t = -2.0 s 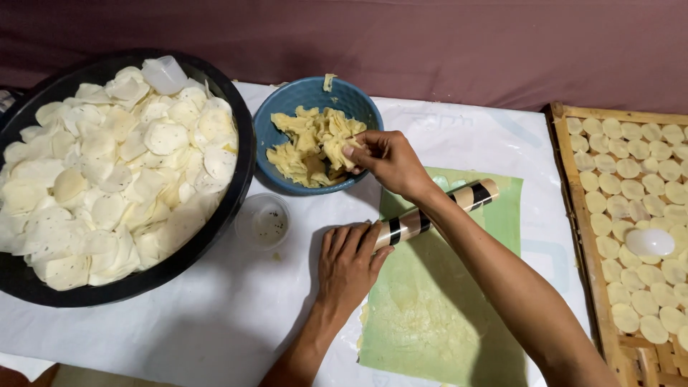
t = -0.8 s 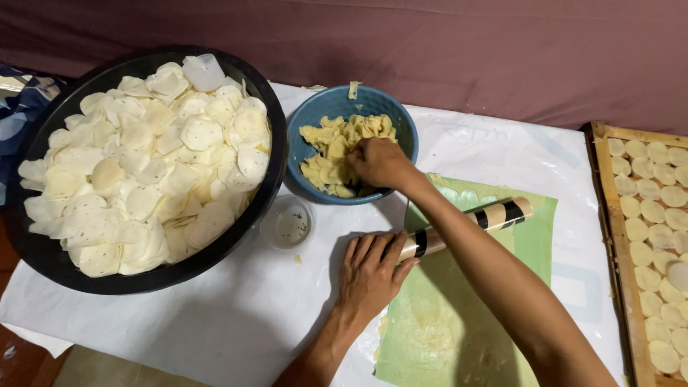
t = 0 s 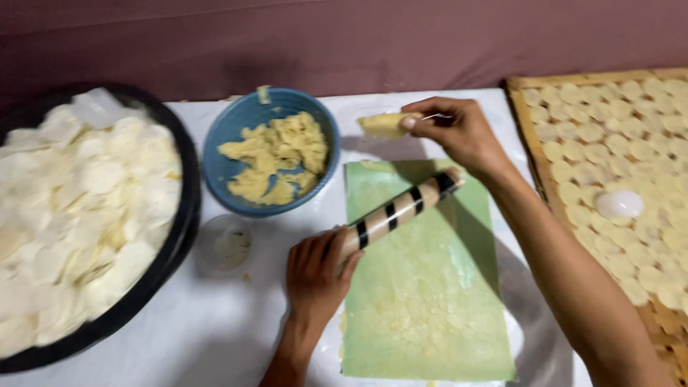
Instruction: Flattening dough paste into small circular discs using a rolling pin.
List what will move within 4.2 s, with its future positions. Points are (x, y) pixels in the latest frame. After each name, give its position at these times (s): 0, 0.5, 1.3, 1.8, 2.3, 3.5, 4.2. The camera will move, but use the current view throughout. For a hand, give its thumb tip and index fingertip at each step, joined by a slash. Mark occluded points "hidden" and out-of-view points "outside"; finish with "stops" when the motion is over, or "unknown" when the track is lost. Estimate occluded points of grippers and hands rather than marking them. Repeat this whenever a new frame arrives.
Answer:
black-striped rolling pin: (385, 217) (395, 222) (389, 225) (391, 227) (383, 231) (407, 264) (393, 251)
lump of yellow dough: (385, 125) (511, 142) (500, 180) stops
small pinch of dough: hidden hidden (504, 204) (447, 250) (447, 254) hidden hidden
left hand: (361, 250)/(346, 229) (367, 249)/(355, 232) (364, 256)/(350, 235) (365, 257)/(350, 238) (357, 268)/(341, 241) (372, 298)/(366, 261) (355, 253)/(327, 219)
right hand: (404, 125)/(403, 114) (543, 144)/(537, 146) (518, 200)/(521, 194) (448, 267)/(446, 255) (460, 277)/(453, 260) (401, 220)/(395, 183) (384, 194)/(390, 154)

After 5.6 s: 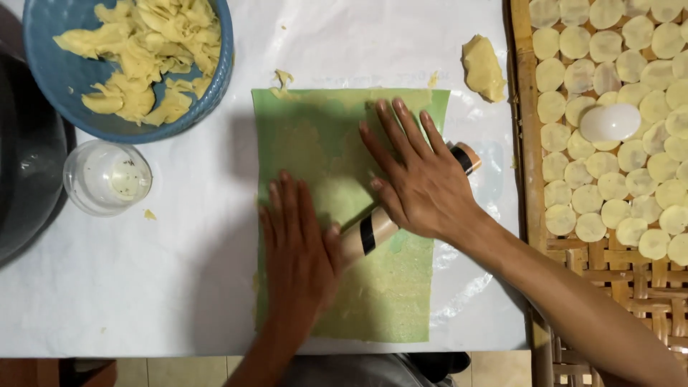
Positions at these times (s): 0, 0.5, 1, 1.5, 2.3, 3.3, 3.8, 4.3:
black-striped rolling pin: (382, 223) (399, 239) (388, 217) (407, 241) (384, 252) (386, 203) stops
lump of yellow dough: (483, 68) (483, 68) (483, 68) (483, 68) (483, 68) (495, 58) (499, 61) (512, 56)
left hand: (330, 225)/(301, 182) (412, 300)/(377, 249) (354, 231)/(315, 187) (376, 266)/(384, 236) (375, 277)/(363, 227) (387, 185)/(365, 123) stops
right hand: (369, 180)/(361, 125) (426, 230)/(425, 178) (375, 192)/(367, 137) (447, 226)/(441, 175) (430, 278)/(448, 231) (503, 85)/(502, 78) (497, 110)/(496, 69) (503, 107)/(503, 93)

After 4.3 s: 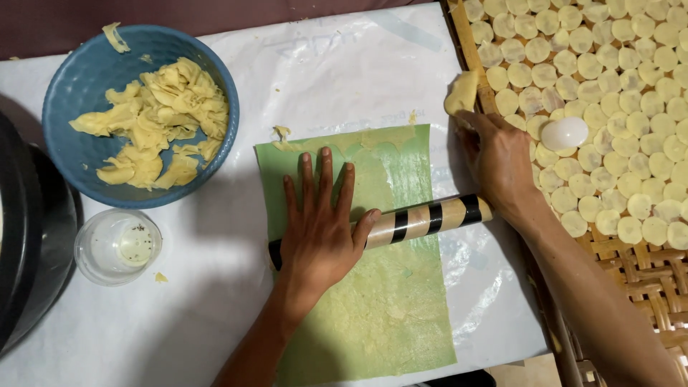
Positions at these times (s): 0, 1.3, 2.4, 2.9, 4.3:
black-striped rolling pin: (382, 230) (380, 229) (384, 246) (382, 267) (380, 262)
lump of yellow dough: (462, 94) (443, 105) stops
small pinch of dough: hidden (426, 227) (408, 273) hidden hidden
left hand: (379, 213)/(350, 166) (377, 212)/(350, 169) (369, 275)/(365, 231) (362, 277)/(364, 252) (390, 237)/(372, 187)
right hand: (463, 133)/(461, 122) (425, 237)/(432, 220) (433, 302)/(410, 279) (464, 309)/(456, 293) (426, 236)/(434, 192)

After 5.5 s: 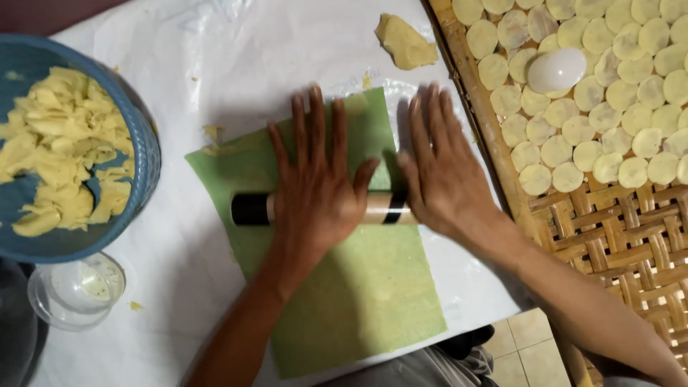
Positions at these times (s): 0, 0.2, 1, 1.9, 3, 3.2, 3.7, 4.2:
black-striped rolling pin: (355, 209) (359, 198) (347, 231) (327, 168) (320, 163) (313, 165) (327, 165) (339, 216)
lump of yellow dough: (405, 42) (405, 42) (405, 42) (416, 29) (396, 55) stops
green plastic sheet: (323, 232) (327, 234) (318, 252) stops
small pinch of dough: hidden hidden hidden hidden hidden (417, 147) (374, 215) (384, 222)
left hand: (379, 159)/(339, 101) (378, 123)/(322, 58) (336, 246)/(330, 208) (333, 186)/(315, 142) (328, 173)/(312, 135) (330, 173)/(312, 135) (331, 182)/(318, 144) (311, 227)/(328, 201)
right hand: (401, 154)/(416, 97) (410, 123)/(435, 63) (403, 240)/(401, 204) (444, 35)/(448, 10) (444, 77)/outside (429, 153)/(431, 133) (379, 242)/(368, 211) (419, 252)/(408, 237)

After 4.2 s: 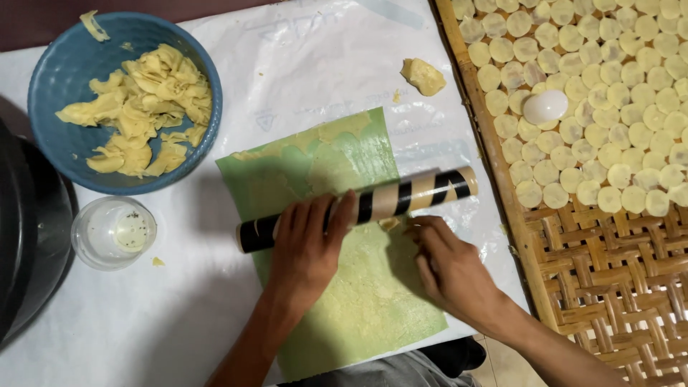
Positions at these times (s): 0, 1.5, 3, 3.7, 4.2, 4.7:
black-striped rolling pin: (357, 209) (362, 230) (351, 176) (360, 183) (337, 122) (342, 177)
small pinch of dough: (391, 225) (380, 208) hidden hidden (373, 170) (379, 199)
left hand: (331, 217)/(350, 193) (377, 229)/(350, 186) (382, 149)/(348, 95) (356, 188)/(352, 167) (335, 159)/(306, 124) (338, 209)/(311, 176)
right hand: (419, 254)/(411, 239) (394, 215)/(398, 165) (388, 126)/(396, 74) (400, 183)/(398, 165) (391, 170)/(382, 152) (403, 226)/(390, 216)

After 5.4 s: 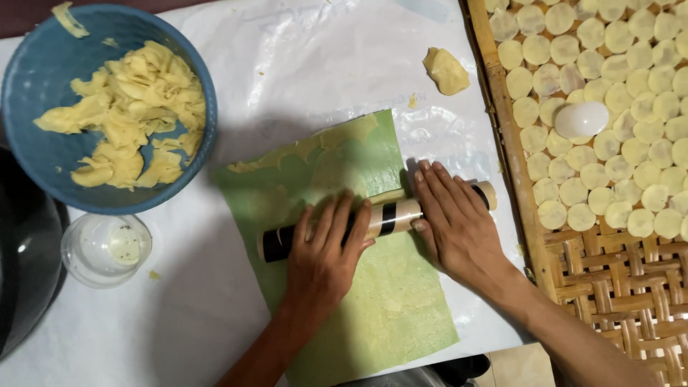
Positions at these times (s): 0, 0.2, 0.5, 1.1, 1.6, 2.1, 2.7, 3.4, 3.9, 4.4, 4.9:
black-striped rolling pin: (377, 220) (370, 200) (374, 222) (364, 158) (368, 190) (380, 235) (365, 173) (370, 172) (368, 175) (364, 176) (369, 189)
lump of yellow dough: (446, 71) (446, 71) (446, 71) (446, 71) (446, 71) (446, 71) (443, 61) (441, 54) (431, 64) (448, 64) (448, 64)
small pinch of dough: hidden hidden hidden hidden hidden hidden hidden hidden hidden (435, 168) (405, 237)
left hand: (377, 238)/(369, 203) (376, 189)/(349, 146) (376, 248)/(354, 202) (349, 97)/(298, 38) (361, 213)/(350, 174) (373, 255)/(361, 221) (367, 111)/(318, 54) (359, 123)/(316, 74) (355, 125)/(315, 80) (349, 133)/(313, 89) (374, 183)/(353, 145)
right hand: (412, 220)/(413, 175) (399, 171)/(401, 125) (404, 228)/(419, 178) (390, 76)/(407, 18) (383, 132)/(382, 126) (419, 240)/(416, 218) (397, 105)/(418, 50) (452, 79)/(462, 69) (460, 98)/(456, 60) (447, 170)/(450, 148) (418, 257)/(410, 252)

